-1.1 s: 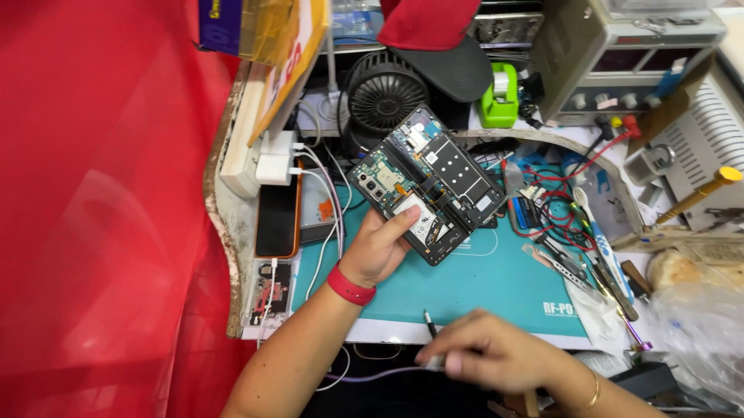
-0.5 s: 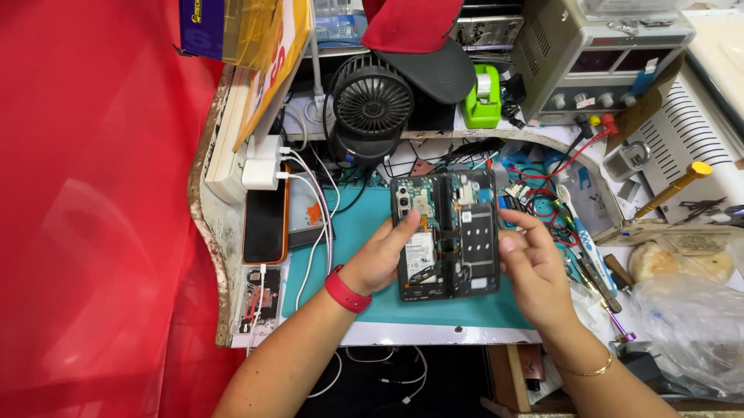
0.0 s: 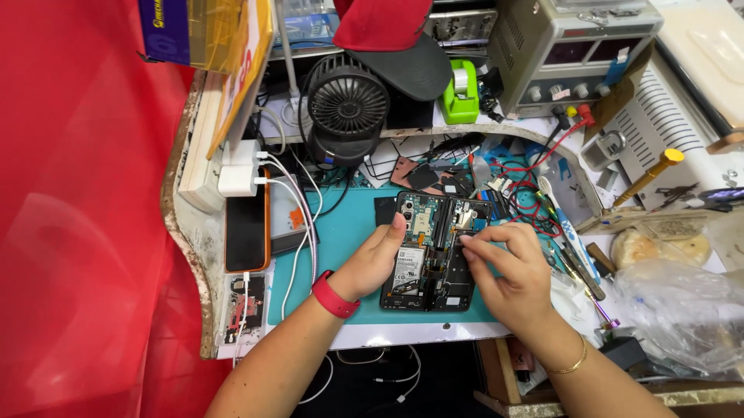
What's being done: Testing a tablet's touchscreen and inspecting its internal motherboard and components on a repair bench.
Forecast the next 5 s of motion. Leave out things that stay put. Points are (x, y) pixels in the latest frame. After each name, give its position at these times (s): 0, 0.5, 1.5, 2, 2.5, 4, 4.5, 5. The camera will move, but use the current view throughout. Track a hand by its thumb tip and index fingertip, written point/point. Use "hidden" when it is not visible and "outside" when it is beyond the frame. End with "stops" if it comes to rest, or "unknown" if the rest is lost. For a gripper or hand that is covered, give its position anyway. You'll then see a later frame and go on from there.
opened foldable phone with exposed circuitry: (434, 252) (438, 256) (450, 264) (449, 261) (443, 236) (432, 235) (429, 233) (426, 225)
left hand: (387, 227)/(410, 247) (399, 228)/(420, 256) (430, 248)/(418, 282) (441, 258)/(441, 271) (420, 225)/(417, 195) (416, 218)/(404, 197) (402, 207)/(404, 198) (392, 208)/(400, 205)
right hand: (467, 248)/(463, 240) (465, 250)/(457, 231) (469, 246)/(469, 244) (476, 242)/(479, 242) (498, 234)/(485, 220) (483, 240)/(474, 220) (498, 235)/(502, 207) (427, 249)/(412, 230)

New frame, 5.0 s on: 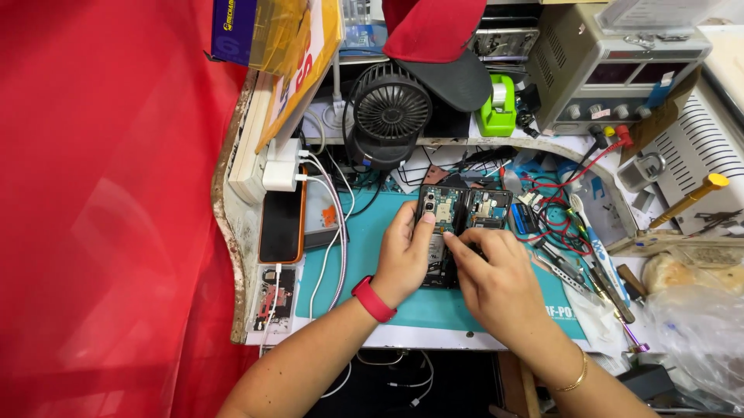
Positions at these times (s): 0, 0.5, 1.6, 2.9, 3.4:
opened foldable phone with exposed circuitry: (460, 232) (464, 234) (475, 223) (490, 236) (487, 237)
left hand: (429, 214)/(436, 212) (435, 220)/(439, 213) (457, 235)/(455, 205) (477, 247)/(483, 237) (473, 253)/(479, 229)
right hand: (461, 256)/(447, 236) (455, 266)/(442, 232) (508, 243)/(496, 226) (498, 248)/(498, 240) (493, 251)/(500, 245)

